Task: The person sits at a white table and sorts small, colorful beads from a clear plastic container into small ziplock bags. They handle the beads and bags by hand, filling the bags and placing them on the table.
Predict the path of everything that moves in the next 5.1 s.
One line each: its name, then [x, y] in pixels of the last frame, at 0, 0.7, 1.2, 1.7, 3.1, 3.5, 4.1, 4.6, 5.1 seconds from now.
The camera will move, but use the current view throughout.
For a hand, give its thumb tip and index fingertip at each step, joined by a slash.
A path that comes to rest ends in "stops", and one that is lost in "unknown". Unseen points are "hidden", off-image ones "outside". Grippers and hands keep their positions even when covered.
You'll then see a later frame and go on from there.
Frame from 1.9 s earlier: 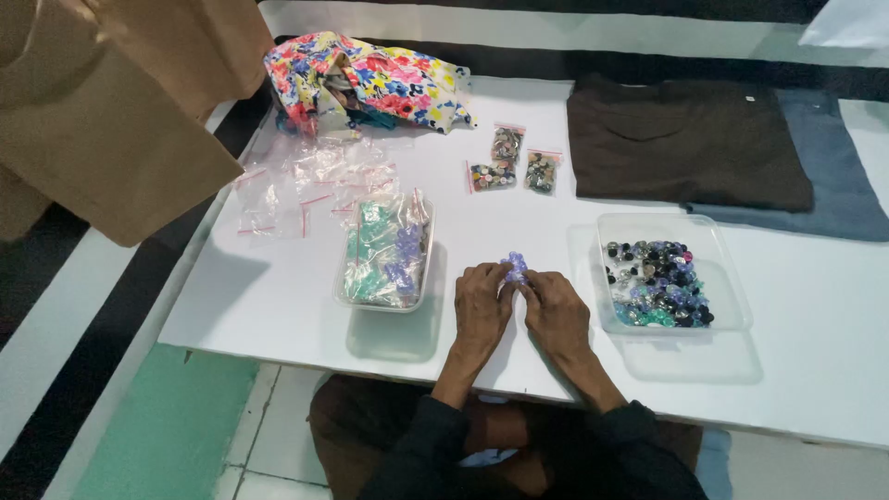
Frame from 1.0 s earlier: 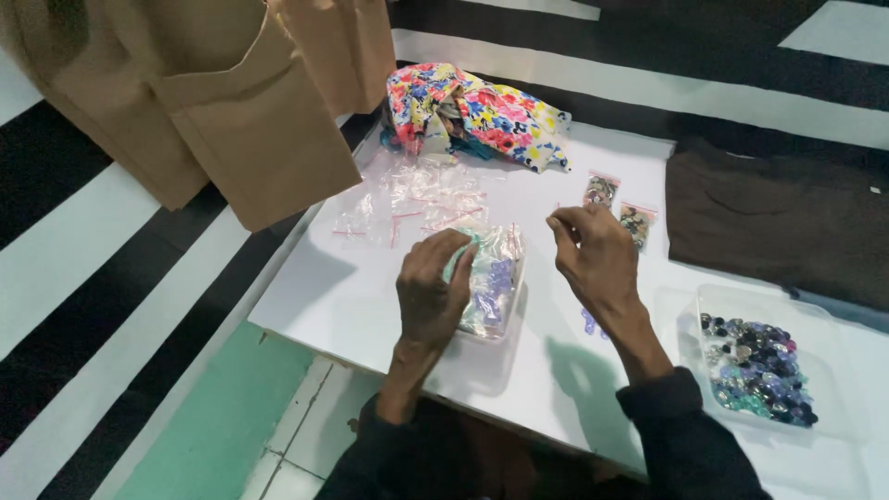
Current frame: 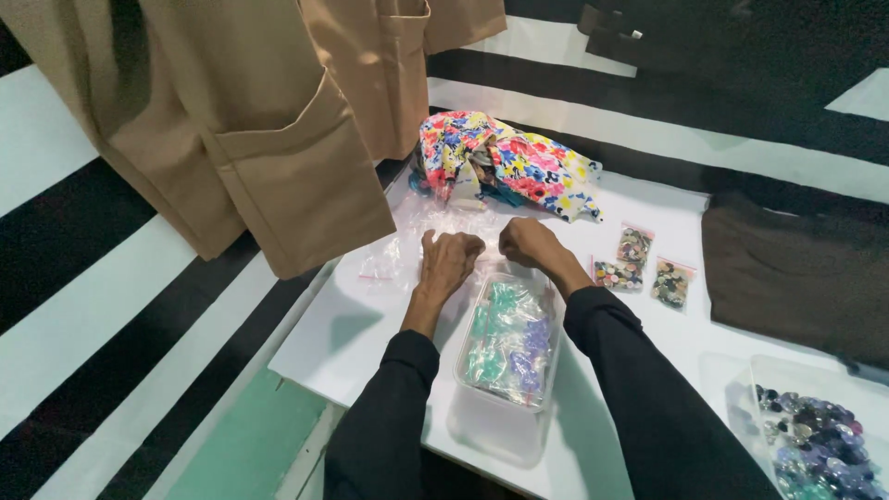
small clear ziplock bag: [486, 256] [499, 228] [517, 222] [599, 261] [668, 353] [656, 373] [651, 389] [612, 373] [596, 384]
left hand: [476, 252]/[481, 243] [459, 265]/[465, 245] [499, 226]/[499, 224] [592, 252]/[588, 247] [678, 360]/[699, 335] [650, 388]/[656, 376] [646, 397]/[647, 394] [604, 358]/[606, 354] [590, 370]/[590, 371]
right hand: [505, 252]/[501, 247] [516, 220]/[510, 219] [539, 215]/[534, 215] [621, 234]/[616, 231] [680, 366]/[672, 357] [681, 380]/[666, 371] [656, 407]/[655, 400] [638, 395]/[627, 339] [627, 401]/[624, 369]

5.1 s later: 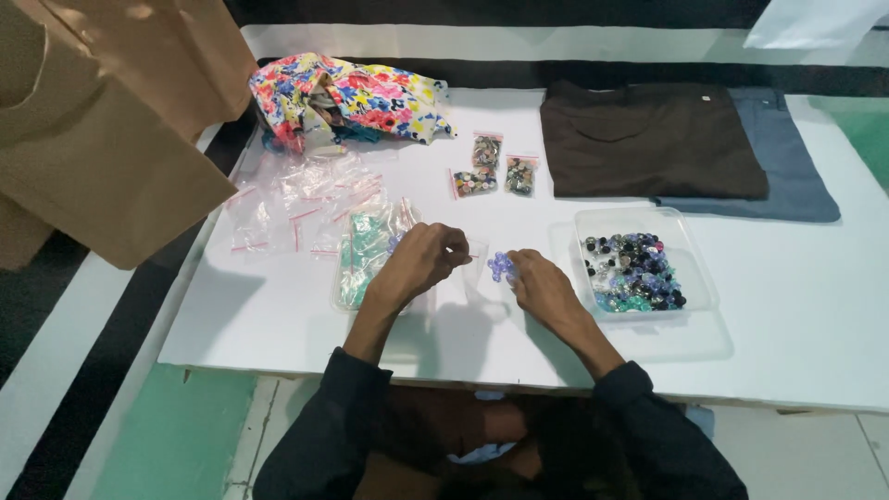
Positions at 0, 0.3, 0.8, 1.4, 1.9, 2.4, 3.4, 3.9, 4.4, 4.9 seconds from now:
bunch of purple beads: [500, 265] [498, 264] [499, 266] [499, 267] [495, 269] [495, 266] [488, 268] [481, 273] [470, 276] [473, 277]
right hand: [515, 280]/[508, 254] [511, 279]/[504, 269] [514, 279]/[512, 270] [499, 254]/[498, 242] [498, 248]/[486, 239] [511, 274]/[500, 258] [495, 245]/[486, 237] [506, 237]/[496, 225] [502, 271]/[490, 262] [481, 246]/[474, 231]

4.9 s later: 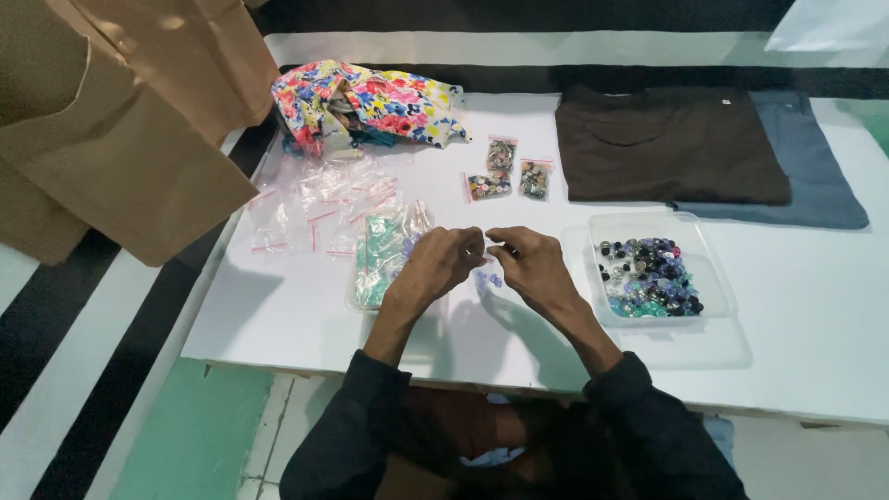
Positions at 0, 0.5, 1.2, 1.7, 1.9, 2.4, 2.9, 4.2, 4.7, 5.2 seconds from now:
small clear ziplock bag: [482, 269] [471, 267] [482, 265] [488, 262] [489, 259] [499, 262] [497, 274] [405, 215] [405, 221] [399, 221]
bunch of purple beads: [485, 279] [470, 277] [480, 277] [485, 273] [488, 272] [493, 279] [496, 285] [419, 222] [418, 223] [410, 224]
left hand: [482, 260]/[478, 256] [464, 256]/[464, 252] [478, 258]/[476, 253] [483, 256]/[479, 253] [484, 255]/[480, 252] [505, 264]/[483, 196] [501, 269]/[498, 254] [379, 200]/[372, 198] [380, 219]/[387, 203] [380, 209]/[387, 198]
right hand: [493, 249]/[487, 234] [495, 283]/[491, 276] [491, 243]/[485, 233] [495, 246]/[489, 233] [498, 264]/[509, 218] [511, 267]/[512, 221] [506, 262]/[500, 260] [423, 215]/[429, 204] [422, 216]/[414, 199] [413, 217]/[406, 198]

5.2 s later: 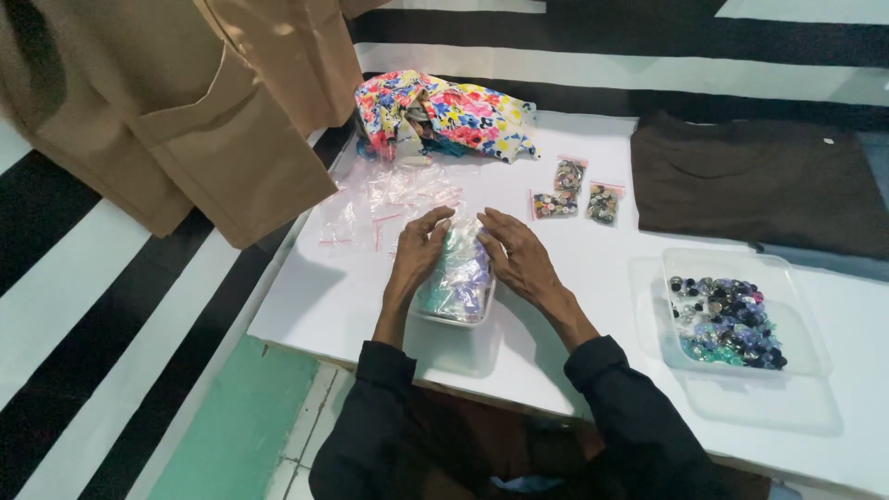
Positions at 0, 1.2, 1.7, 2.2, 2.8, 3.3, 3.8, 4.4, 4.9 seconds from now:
left hand: [447, 223]/[455, 212] [443, 225]/[453, 214] [438, 222]/[445, 207] [612, 238]/[622, 222] [697, 313]/[694, 309] [706, 309]/[700, 311] [721, 305]/[726, 298] [703, 307]/[721, 298] [704, 309]/[699, 313]
right hand: [481, 235]/[475, 215] [477, 249]/[478, 223] [490, 242]/[494, 214] [664, 244]/[659, 241] [751, 325]/[746, 309] [739, 307]/[728, 297] [783, 316]/[767, 309] [750, 309]/[749, 307] [773, 299]/[763, 295]

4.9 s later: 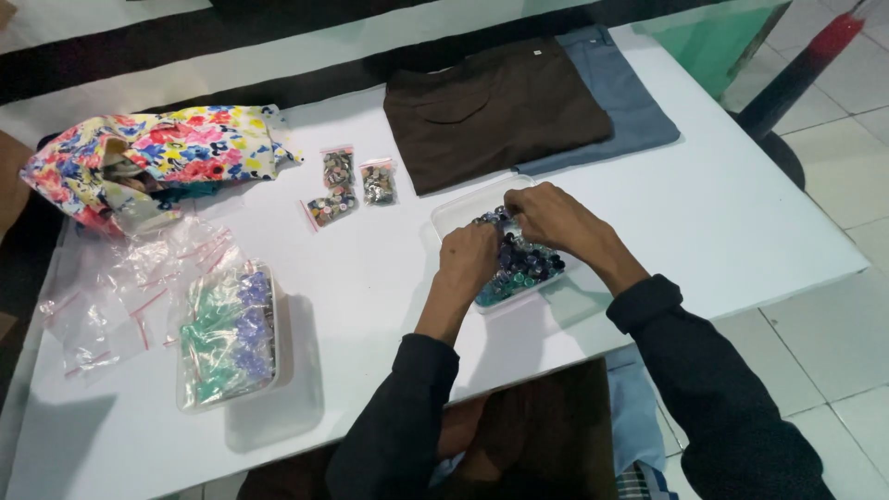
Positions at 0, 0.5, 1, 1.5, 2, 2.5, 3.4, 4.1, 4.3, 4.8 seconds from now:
left hand: [488, 245]/[488, 249] [489, 239]/[493, 242] [488, 233]/[494, 226] [483, 237]/[490, 231] [480, 236]/[488, 231] [473, 236]/[478, 221] [477, 226]/[482, 213] [491, 227]/[498, 210] [493, 229]/[496, 211] [497, 236]/[498, 221]
right hand: [524, 215]/[518, 214] [522, 228]/[520, 228] [531, 229]/[524, 228] [520, 244]/[523, 231] [504, 216]/[505, 214] [503, 242]/[501, 234] [512, 232]/[496, 233] [497, 215]/[491, 219] [498, 216]/[491, 225] [510, 228]/[497, 220]

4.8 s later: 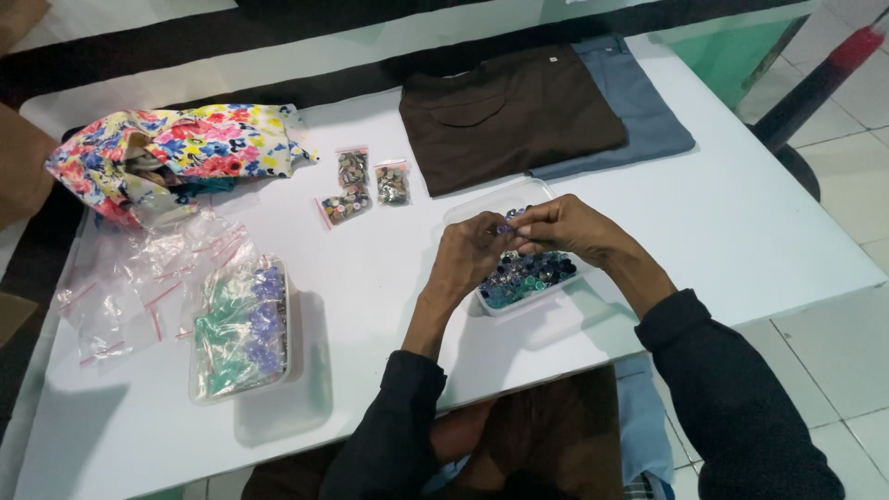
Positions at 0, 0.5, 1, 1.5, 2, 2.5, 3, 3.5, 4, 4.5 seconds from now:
few purple beads: [506, 229] [502, 230] [502, 229] [507, 226] [502, 230] [367, 290] [390, 291] [391, 289] stops
left hand: [508, 240]/[510, 225] [506, 238]/[508, 224] [503, 236]/[505, 222] [510, 237]/[512, 223] [507, 236]/[508, 223] [371, 291]/[364, 283] [392, 296]/[390, 289] [394, 301]/[389, 284] [393, 302]/[385, 282] [385, 289]/[373, 271]
right hand: [521, 233]/[509, 225] [535, 253]/[531, 249] [528, 235]/[522, 232] [522, 234]/[514, 218] [513, 229]/[504, 214] [388, 305]/[389, 294] [403, 290]/[403, 284] [404, 293]/[402, 279] [402, 295]/[403, 275] [400, 294]/[397, 273]

